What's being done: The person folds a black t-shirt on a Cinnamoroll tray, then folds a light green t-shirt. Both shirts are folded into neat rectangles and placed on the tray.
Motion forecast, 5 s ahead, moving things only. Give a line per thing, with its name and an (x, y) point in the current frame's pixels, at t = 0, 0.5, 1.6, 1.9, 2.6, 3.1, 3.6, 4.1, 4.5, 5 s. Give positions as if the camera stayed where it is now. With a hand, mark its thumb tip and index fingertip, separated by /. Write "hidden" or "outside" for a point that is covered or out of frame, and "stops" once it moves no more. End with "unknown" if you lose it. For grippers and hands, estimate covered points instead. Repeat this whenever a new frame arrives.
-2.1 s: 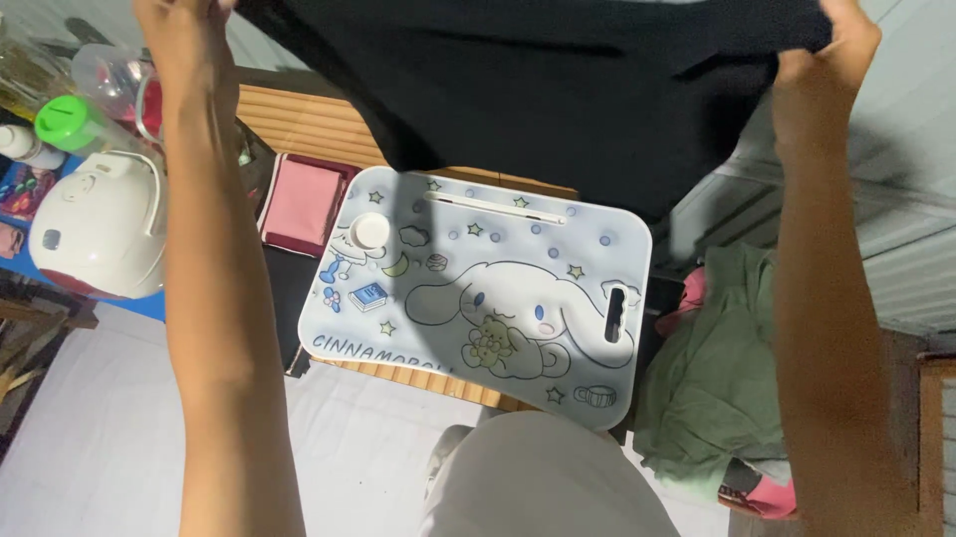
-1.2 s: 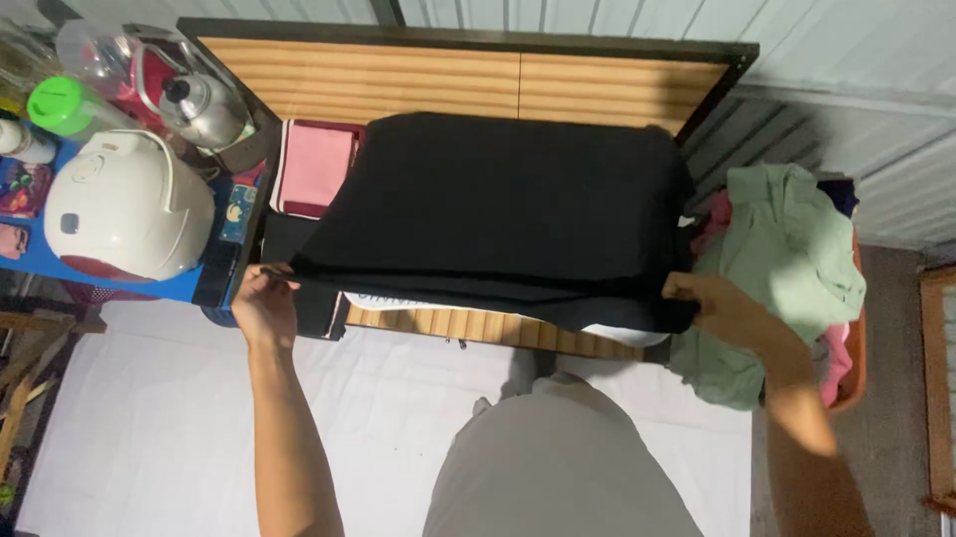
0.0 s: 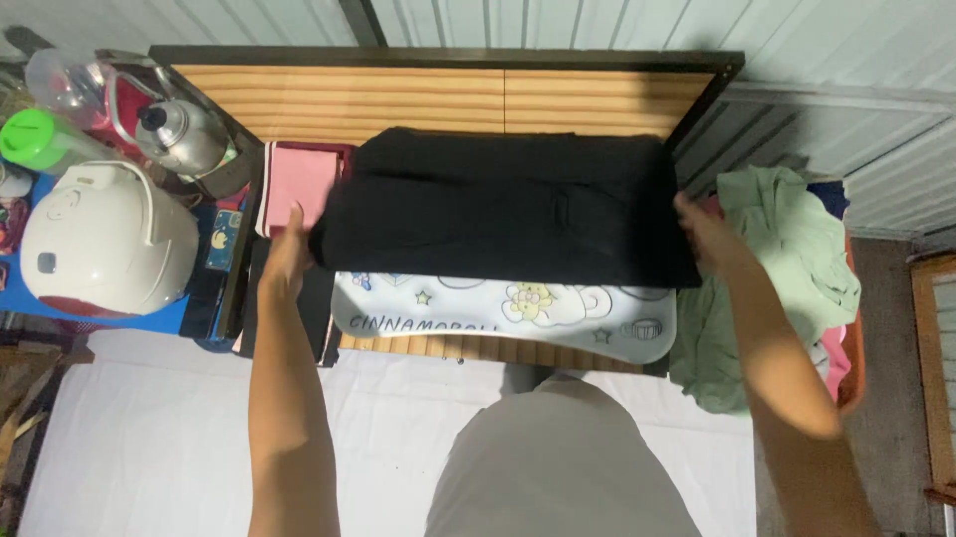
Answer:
black t-shirt: (505, 209) (498, 179) (509, 197) (507, 216) (505, 239) stops
left hand: (298, 195)/(312, 221) (247, 198)/(252, 192) (315, 257)/(326, 243) (320, 278)/(331, 249) (331, 308)/(342, 295) (336, 316)/(330, 261) (342, 315)/(333, 262) (416, 282)/(405, 263) (439, 292)/(432, 259) (400, 285)/(393, 255)
right hand: (675, 202)/(684, 219) (740, 149)/(733, 172) (712, 248)/(699, 235) (709, 272)/(696, 247) (693, 313)/(685, 291) (695, 323)/(687, 277) (696, 334)/(684, 292) (535, 283)/(520, 282) (491, 317)/(470, 290) (610, 311)/(603, 278)

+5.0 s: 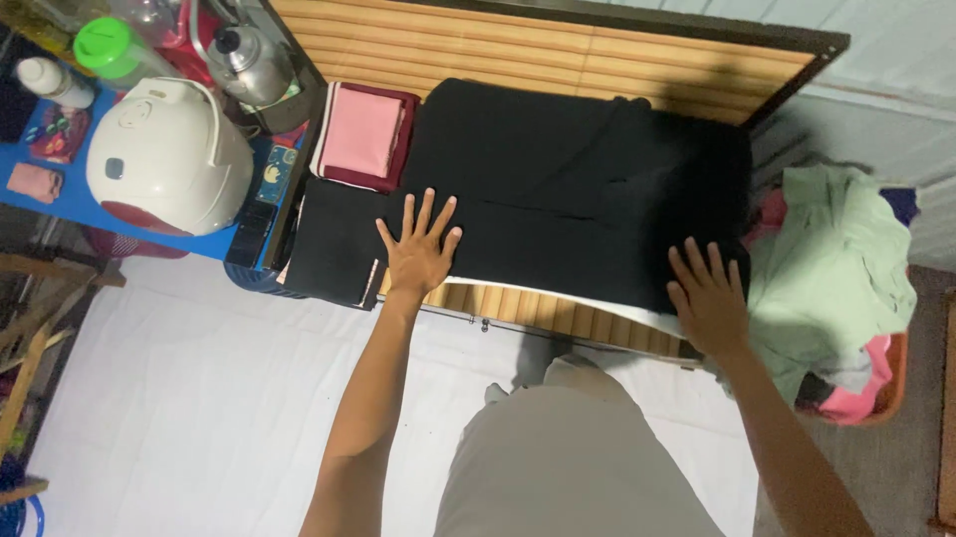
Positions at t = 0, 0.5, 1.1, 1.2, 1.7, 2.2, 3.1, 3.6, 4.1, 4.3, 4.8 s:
black t-shirt: (571, 197) (579, 201) (591, 204) (592, 200) (584, 190) (632, 184) (618, 186) (614, 188) (593, 183) (589, 184) (578, 194)
left hand: (457, 231)/(453, 201) (460, 233)/(455, 204) (556, 224)/(544, 208) (596, 216)/(576, 201) (624, 194)/(616, 184) (681, 159)/(670, 152) (614, 264)/(630, 210) (598, 260)/(609, 213) (583, 227)/(577, 196) (503, 214)/(493, 186) (456, 209)/(436, 183)
right hand: (669, 285)/(666, 251) (692, 292)/(704, 257) (744, 264)/(753, 247) (738, 242)/(746, 226) (691, 169)/(707, 153) (708, 181)/(709, 170) (744, 292)/(743, 281) (750, 293)/(730, 290) (644, 267)/(638, 228) (629, 261)/(630, 222) (618, 255)/(625, 211)

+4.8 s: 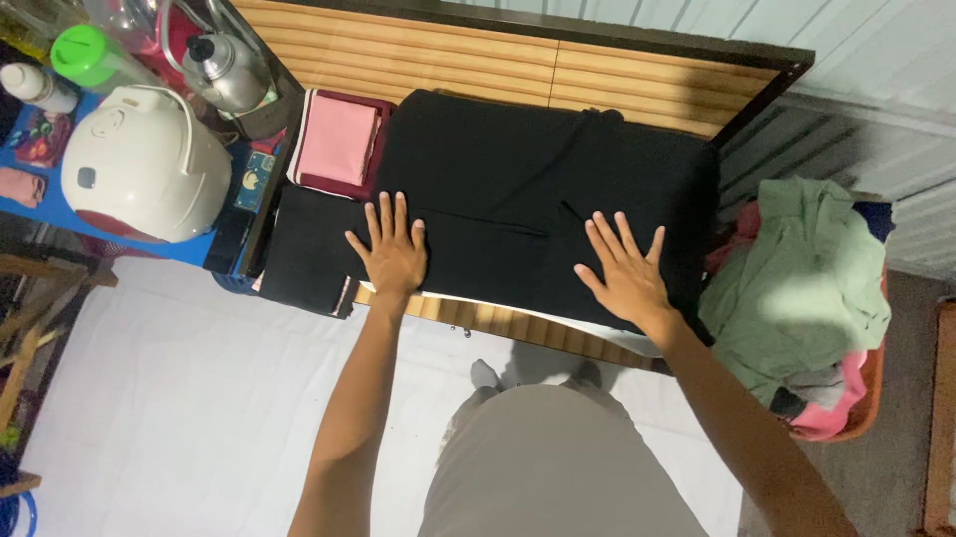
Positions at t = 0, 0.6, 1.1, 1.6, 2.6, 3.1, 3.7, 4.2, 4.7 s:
black t-shirt: (541, 209) (531, 221) (550, 224) (556, 220) (545, 224) (548, 218) (533, 254) (529, 264) (532, 253)
left hand: (419, 223)/(400, 197) (424, 230)/(407, 202) (433, 177)/(423, 150) (469, 125)/(466, 102) (400, 120)/(392, 111) (343, 122)/(347, 116) (346, 202)/(355, 177) (359, 204)/(357, 190) (361, 196)/(362, 165)
right hand: (580, 270)/(588, 226) (583, 257)/(594, 222) (634, 209)/(652, 175) (649, 177)/(657, 144) (689, 116)/(698, 120) (727, 130)/(737, 131) (720, 255)/(726, 252) (717, 228)/(733, 230) (730, 217)/(723, 202)

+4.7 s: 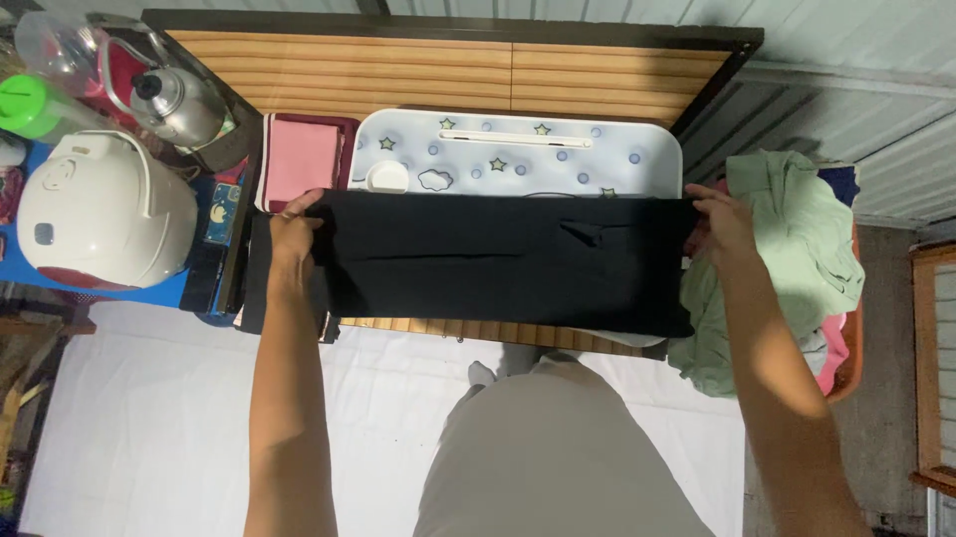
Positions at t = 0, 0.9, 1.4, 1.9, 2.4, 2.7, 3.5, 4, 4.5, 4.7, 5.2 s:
black t-shirt: (505, 261) (506, 256) (516, 260) (518, 260) (520, 254) (522, 249) (525, 250) (519, 247) stops
left hand: (327, 226)/(324, 195) (445, 229)/(437, 204) (548, 245)/(550, 230) (535, 231)/(541, 213) (553, 251)/(549, 203) (572, 290)/(572, 241) (547, 239)/(546, 210) (539, 263)/(535, 197) (537, 265)/(537, 191) (538, 269)/(532, 187) (529, 251)/(521, 189)
right hand: (695, 202)/(687, 187) (603, 222)/(599, 203) (626, 240)/(644, 220) (650, 231)/(658, 221) (633, 250)/(621, 245) (625, 273)/(617, 274) (647, 202)/(648, 194) (646, 200)/(649, 194) (652, 197)/(648, 183) (650, 192)/(651, 181) (654, 195)/(657, 190)

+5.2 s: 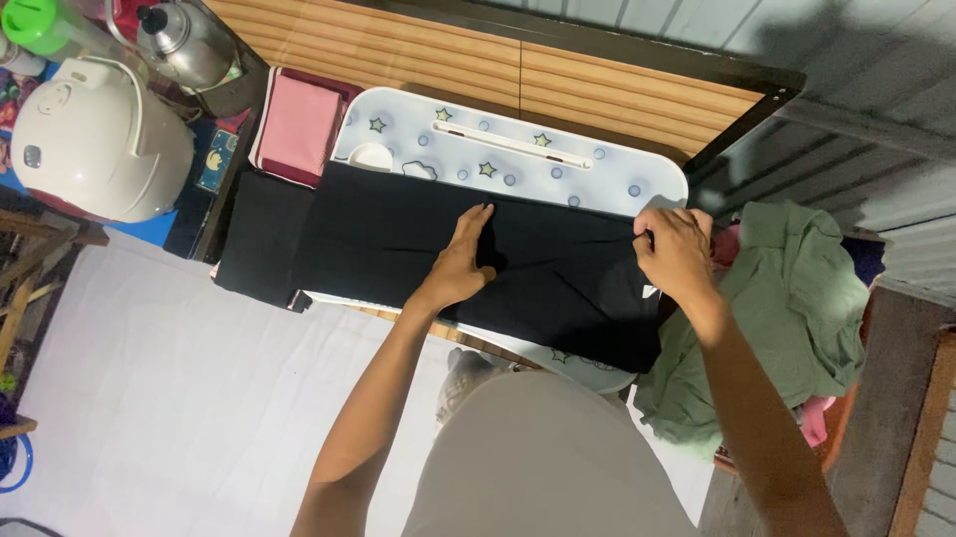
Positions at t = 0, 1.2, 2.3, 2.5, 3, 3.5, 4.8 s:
black t-shirt: (481, 263) (474, 254) (457, 238) (461, 237) (418, 229) (421, 230) (445, 237)
left hand: (488, 272)/(493, 204) (452, 254)/(443, 225) (274, 220)/(290, 214) (286, 219)/(307, 219) (262, 227)/(266, 184) (260, 229)/(260, 171) (316, 238)/(322, 168)
right hand: (638, 235)/(641, 230) (488, 259)/(495, 220) (329, 229)/(337, 182) (287, 215)/(300, 167) (298, 263)/(297, 211) (297, 184)/(306, 143) (351, 262)/(341, 257)

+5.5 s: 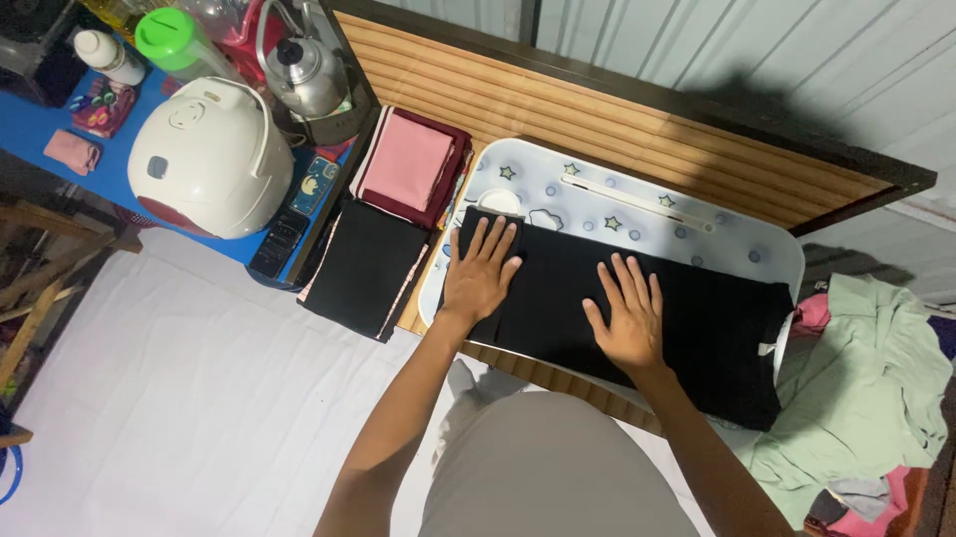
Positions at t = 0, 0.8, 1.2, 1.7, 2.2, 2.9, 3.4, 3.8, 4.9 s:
black t-shirt: (615, 310) (577, 295) (587, 305) (625, 313) (633, 309) (648, 314) (663, 322) (661, 322) (644, 319)
left hand: (517, 259)/(512, 228) (446, 278)/(440, 219) (460, 287)/(463, 219) (526, 294)/(522, 236) (561, 364)/(567, 307) (583, 381)/(618, 328) (645, 287)/(631, 260) (653, 289)/(632, 256) (588, 289)/(554, 293)
right hand: (586, 302)/(598, 267) (553, 295)/(565, 257) (520, 255)/(504, 236) (553, 251)/(538, 256) (673, 272)/(640, 278) (711, 288)/(681, 291) (711, 336)/(711, 298) (676, 310)/(695, 276) (702, 301)/(731, 284)

